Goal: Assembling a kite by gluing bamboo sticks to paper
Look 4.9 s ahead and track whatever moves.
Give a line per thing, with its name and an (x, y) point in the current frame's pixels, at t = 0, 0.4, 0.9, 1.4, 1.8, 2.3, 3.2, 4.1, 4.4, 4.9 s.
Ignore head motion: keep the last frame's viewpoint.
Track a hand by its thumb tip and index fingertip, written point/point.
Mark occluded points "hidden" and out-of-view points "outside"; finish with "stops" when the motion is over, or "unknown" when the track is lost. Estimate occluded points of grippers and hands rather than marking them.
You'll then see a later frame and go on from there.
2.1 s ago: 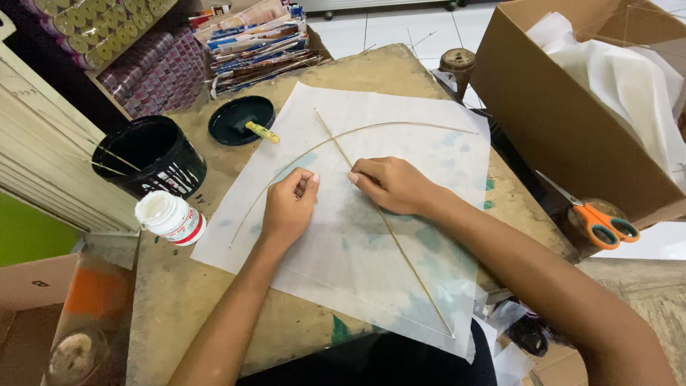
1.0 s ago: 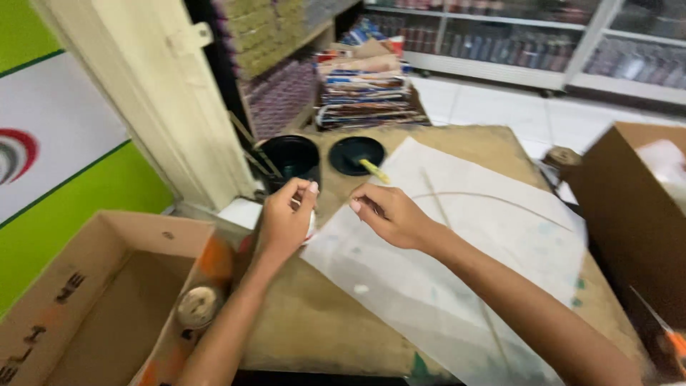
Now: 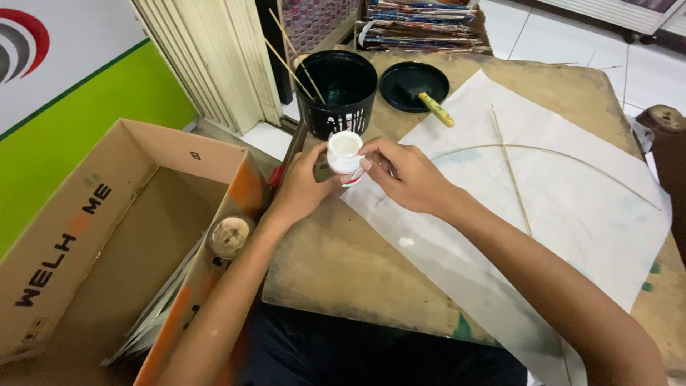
white glue jar with red label: (345, 159) (366, 151) (455, 160) (464, 182) (455, 184) (460, 187) (456, 177) stops
left hand: (349, 179)/(330, 143) (370, 173)/(352, 134) (454, 183)/(453, 137) (461, 206)/(462, 162) (448, 204)/(458, 165) (451, 204)/(465, 170) (452, 200)/(456, 161) (449, 195)/(442, 152) (452, 198)/(449, 155) (452, 199)/(449, 156)
right hand: (367, 165)/(361, 155) (406, 161)/(398, 152) (493, 180)/(490, 162) (497, 206)/(490, 188) (502, 218)/(494, 196) (484, 230)/(469, 197) (489, 221)/(478, 185) (501, 207)/(489, 184) (497, 207)/(490, 179) (493, 218)/(481, 187)

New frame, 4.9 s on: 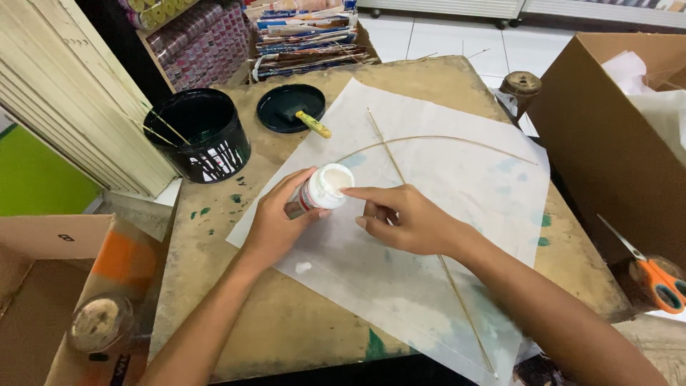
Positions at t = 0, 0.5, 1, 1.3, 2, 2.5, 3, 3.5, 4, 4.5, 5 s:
white glue jar with red label: (326, 188) (326, 188) (319, 186) (309, 183) (287, 191) (219, 229) stops
bamboo kite frame: (402, 178) (402, 178) (402, 178) (402, 178) (402, 178) (402, 178) (402, 178) (418, 175) (406, 179) (400, 177) (419, 161)
left hand: (327, 212)/(314, 169) (327, 211)/(313, 169) (323, 207)/(303, 166) (312, 202)/(275, 149) (300, 217)/(244, 158) (228, 253)/(163, 198) (313, 228)/(313, 212) (376, 215)/(379, 204) (398, 241)/(392, 219) (395, 276)/(380, 260) (365, 229)/(363, 230)
right hand: (365, 221)/(344, 192) (364, 221)/(343, 188) (372, 203)/(355, 166) (400, 191)/(385, 145) (350, 227)/(344, 178) (263, 255)/(246, 207) (390, 222)/(381, 171) (431, 243)/(425, 191) (416, 179)/(442, 137) (412, 168)/(441, 130) (435, 171)/(461, 121)

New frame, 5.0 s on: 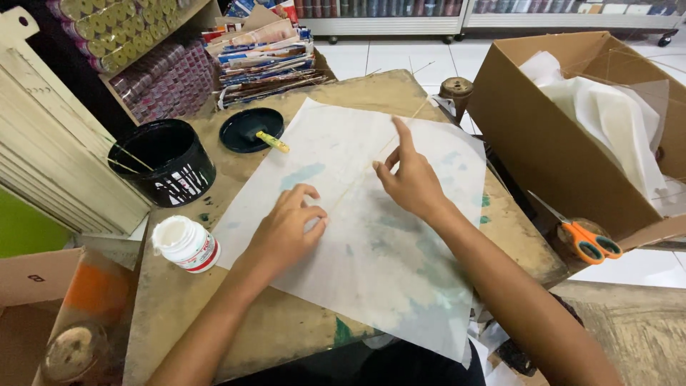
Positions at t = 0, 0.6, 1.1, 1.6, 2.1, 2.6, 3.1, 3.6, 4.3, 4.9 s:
left hand: (324, 225)/(322, 227) (316, 239)/(308, 225) (317, 231)/(309, 221) (316, 229)/(315, 226) (313, 221)/(311, 225) (306, 215)/(300, 218) stops
right hand: (380, 166)/(396, 121) (350, 209)/(325, 190) (345, 210)/(321, 185) (339, 200)/(322, 177) (337, 201)/(320, 181) (327, 222)/(310, 201) (321, 237)/(306, 202) (318, 241)/(304, 204) (322, 237)/(309, 199) (327, 234)/(319, 196)

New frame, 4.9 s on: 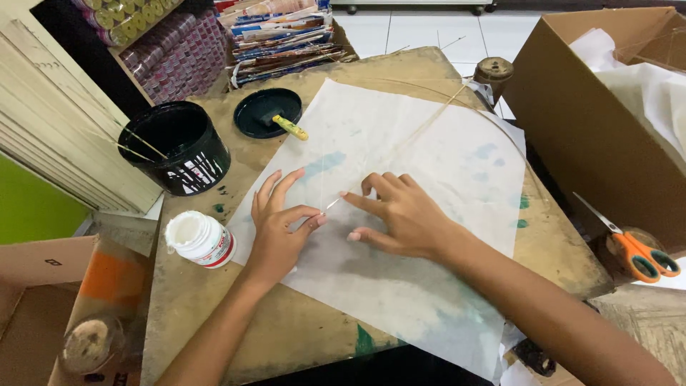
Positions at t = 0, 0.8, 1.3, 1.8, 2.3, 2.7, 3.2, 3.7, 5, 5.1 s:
right hand: (350, 238)/(341, 194) (354, 237)/(340, 190) (359, 229)/(349, 186) (359, 224)/(350, 187) (355, 197)/(337, 204) (352, 195)/(334, 211) (373, 211)/(339, 197) (396, 189)/(366, 171) (385, 199)/(351, 197) (385, 202)/(348, 198)

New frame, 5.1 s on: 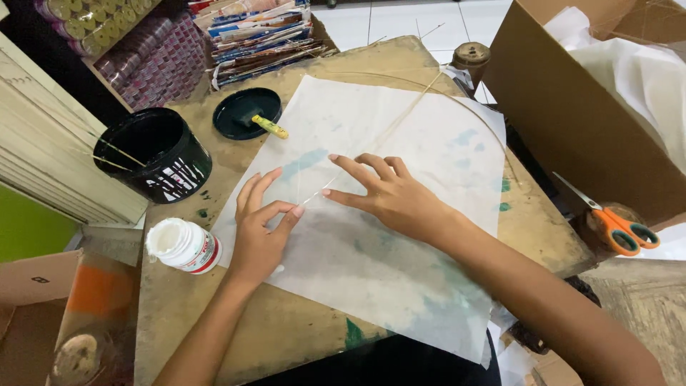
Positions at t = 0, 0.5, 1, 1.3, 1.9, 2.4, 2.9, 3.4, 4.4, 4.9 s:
bamboo kite frame: (379, 139) (378, 136) (388, 142) (380, 143) (396, 131) (391, 136) (394, 136) (394, 128) (385, 139) (380, 142)
right hand: (369, 192)/(331, 192) (372, 200)/(331, 185) (366, 202)/(342, 186) (351, 216)/(322, 195) (345, 207)/(340, 192) (345, 207)/(330, 193) (341, 186)/(349, 189) (347, 172)/(354, 176) (337, 224)/(331, 188) (328, 248)/(307, 205)

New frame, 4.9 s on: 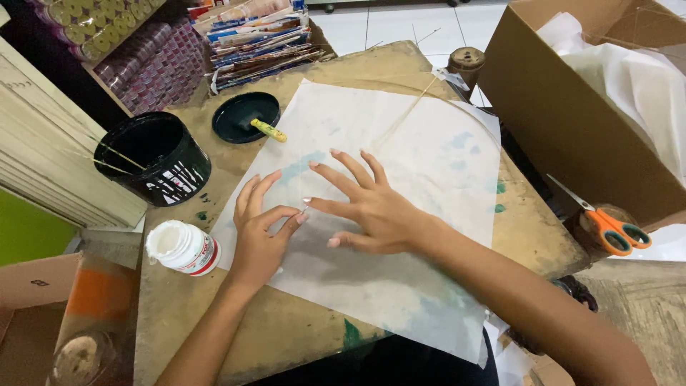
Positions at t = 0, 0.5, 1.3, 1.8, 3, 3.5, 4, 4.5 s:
bamboo kite frame: (378, 143) (384, 138) (391, 133) (382, 144) (385, 142) (394, 133) (393, 136) (378, 123)
right hand: (327, 247)/(306, 205) (331, 232)/(323, 196) (334, 184)/(336, 188) (309, 177)/(316, 207) (326, 173)/(331, 178) (344, 205)/(334, 180) (340, 222)/(335, 194) (350, 193)/(353, 159)

